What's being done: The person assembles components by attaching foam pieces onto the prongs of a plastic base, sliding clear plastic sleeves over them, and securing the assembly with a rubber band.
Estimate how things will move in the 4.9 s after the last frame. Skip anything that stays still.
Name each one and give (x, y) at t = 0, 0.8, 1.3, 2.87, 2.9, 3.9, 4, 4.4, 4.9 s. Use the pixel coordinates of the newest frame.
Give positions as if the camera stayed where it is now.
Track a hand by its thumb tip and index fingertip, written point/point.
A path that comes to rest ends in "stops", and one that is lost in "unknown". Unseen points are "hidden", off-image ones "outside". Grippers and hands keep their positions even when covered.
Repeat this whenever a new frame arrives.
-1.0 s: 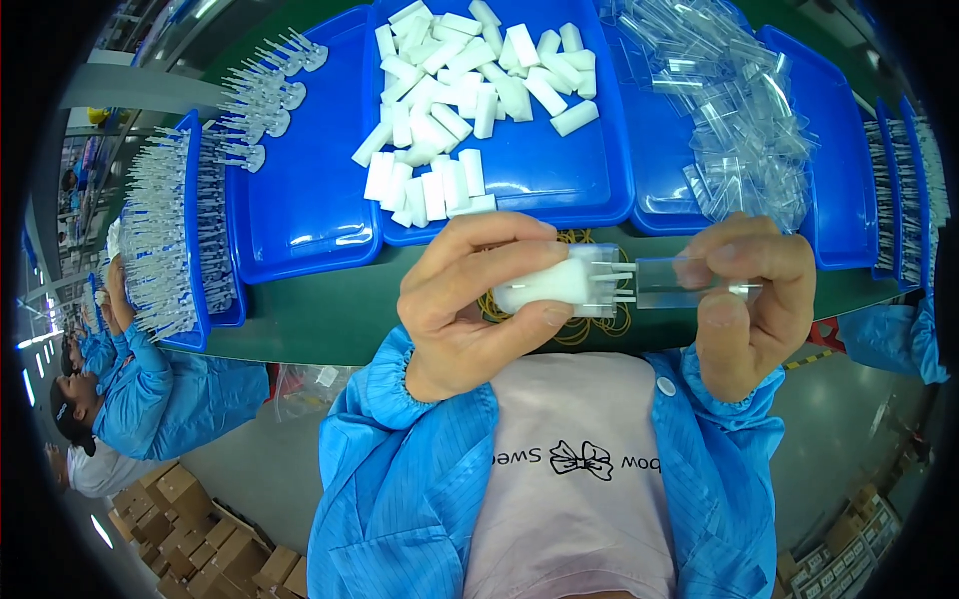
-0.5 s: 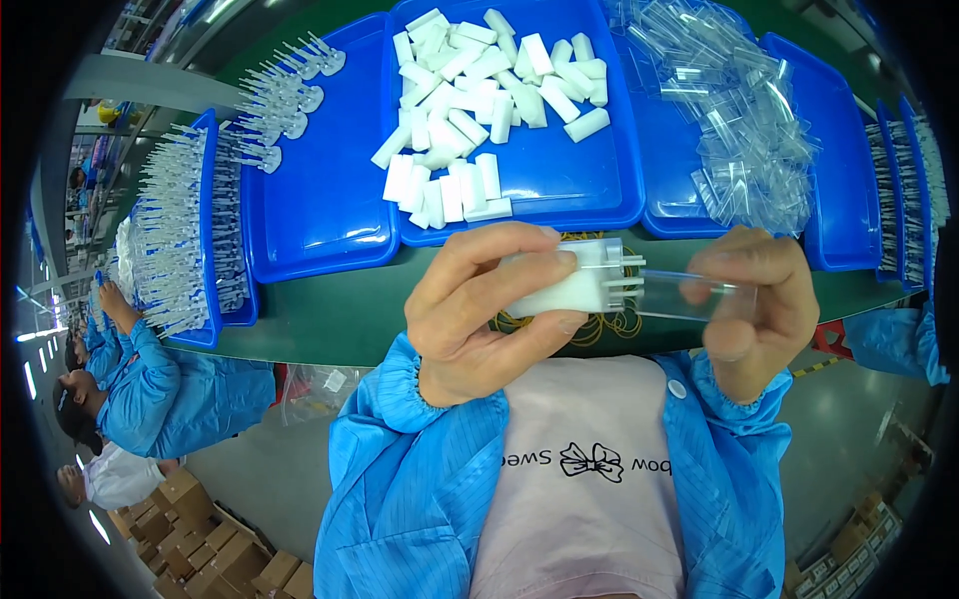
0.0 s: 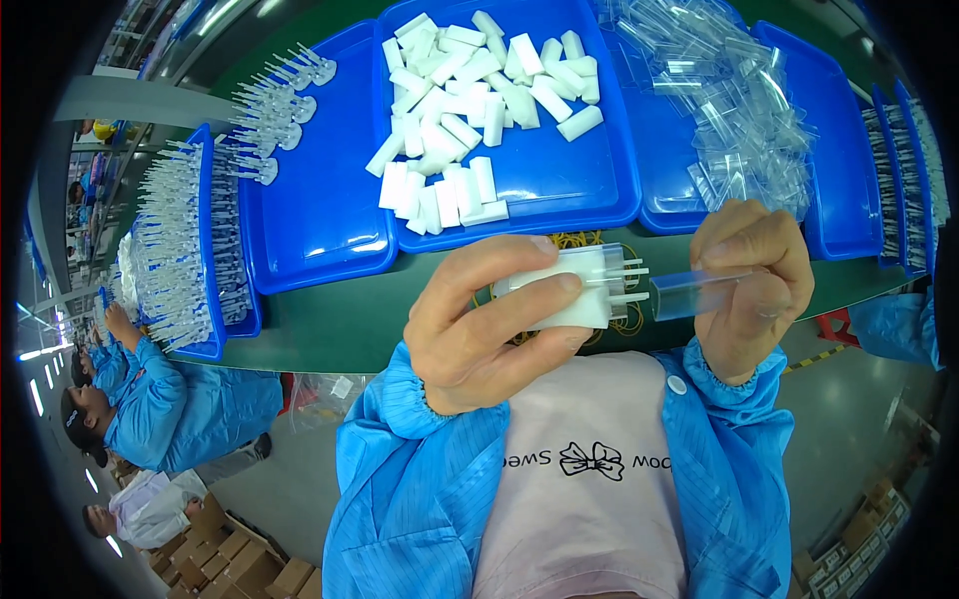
pronged plastic base with white foam pieces: (563, 289) (574, 277) (592, 264) (609, 258) (609, 259) (577, 248) (577, 252) (563, 251) (395, 221)
clear plastic sleeve: (707, 292) (664, 271) (647, 260) (622, 258) (621, 259) hidden hidden hidden hidden
left hand: (589, 334)/(576, 295) (576, 310)/(584, 291) (571, 329)/(537, 213) (598, 324)/(595, 197) (597, 326)/(590, 196) (608, 238)/(623, 210) (605, 242)/(623, 221) (605, 240)/(610, 219) (386, 191)/(408, 146)
right hand: (749, 304)/(715, 257) (664, 228)/(672, 265) (678, 209)/(682, 249) (613, 319)/(632, 192) (613, 316)/(633, 189) (581, 294)/(585, 188) (587, 297)/(595, 177) (574, 296)/(557, 201) (607, 257)/(603, 248)

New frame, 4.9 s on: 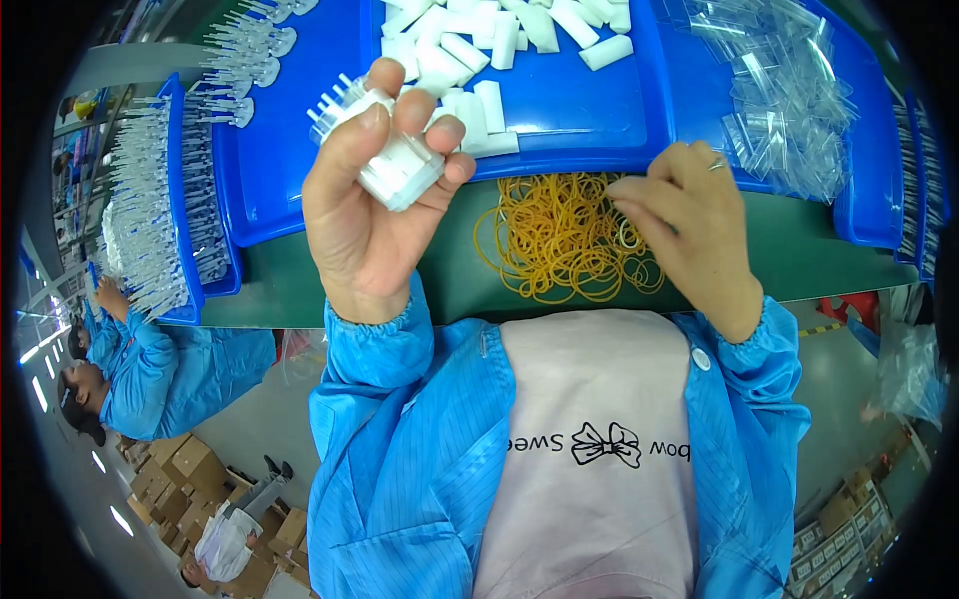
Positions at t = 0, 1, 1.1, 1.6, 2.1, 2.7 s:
pronged plastic base with white foam pieces: (379, 150) (584, 235) (594, 248) (540, 254) (555, 273) (617, 252)
yellow rubber band: hidden (639, 177) (671, 175) (664, 241) (644, 261) (611, 256)
left hand: (368, 112)/(398, 60) (617, 263)/(625, 194) (622, 272)/(629, 221) (595, 318)/(601, 250) (522, 333)/(593, 149) (652, 358)/(605, 106)
right hand: (632, 203)/(630, 193) (659, 180)/(663, 175) (667, 188)/(671, 181) (644, 315)/(631, 304) (734, 284)/(713, 171) (612, 266)/(615, 219)

